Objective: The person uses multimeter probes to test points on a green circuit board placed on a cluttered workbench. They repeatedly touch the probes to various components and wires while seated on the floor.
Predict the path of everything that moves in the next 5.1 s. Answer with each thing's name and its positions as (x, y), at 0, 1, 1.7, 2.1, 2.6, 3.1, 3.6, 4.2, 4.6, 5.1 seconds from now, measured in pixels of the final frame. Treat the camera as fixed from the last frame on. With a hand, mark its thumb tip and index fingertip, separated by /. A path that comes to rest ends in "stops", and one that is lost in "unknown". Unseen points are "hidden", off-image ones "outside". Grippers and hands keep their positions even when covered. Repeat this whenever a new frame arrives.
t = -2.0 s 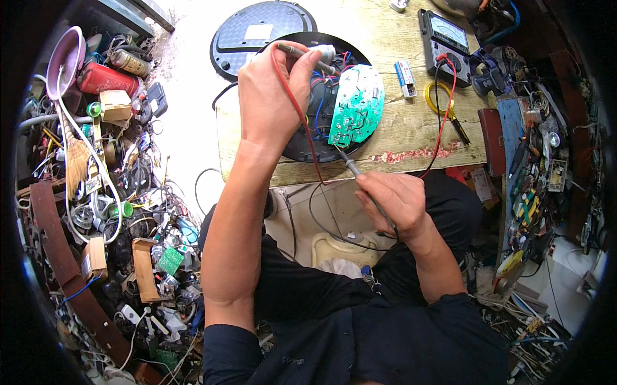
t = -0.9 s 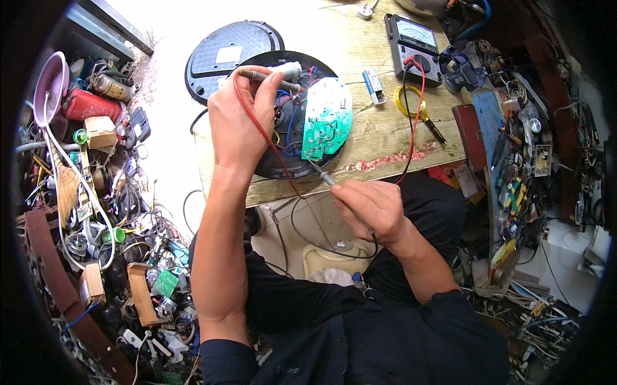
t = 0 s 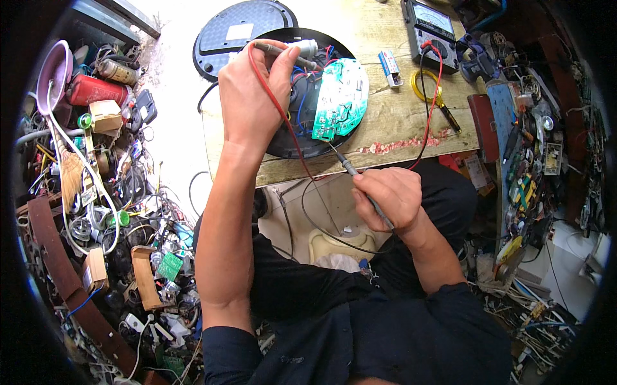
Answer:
gray multimeter probe with black lead: (363, 187) (359, 186) (359, 186) (359, 189) (357, 185) (355, 185) (352, 186) (350, 190) (351, 187) (366, 199)
right hand: (358, 188)/(358, 177) (354, 187)/(353, 176) (358, 195)/(353, 180) (353, 191)/(350, 177) (352, 186)/(349, 175) (350, 186)/(348, 175) (346, 190)/(345, 177) (345, 190)/(346, 179) (345, 190)/(346, 180) (360, 202)/(361, 192)

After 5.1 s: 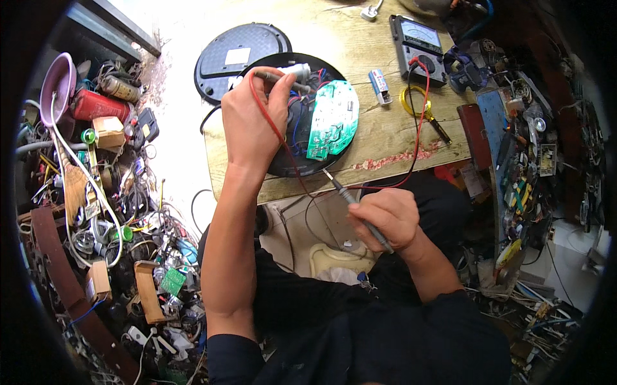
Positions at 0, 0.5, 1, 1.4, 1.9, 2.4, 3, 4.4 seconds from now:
gray multimeter probe with black lead: (360, 212) (385, 195) (383, 183) (377, 179) stops
right hand: (354, 215)/(354, 206) (372, 198)/(377, 185) (371, 181)/(377, 172) (365, 179)/(371, 172) (365, 176)/(370, 169) (367, 177)/(369, 170) (360, 177)/(365, 170) (360, 178)/(364, 170)

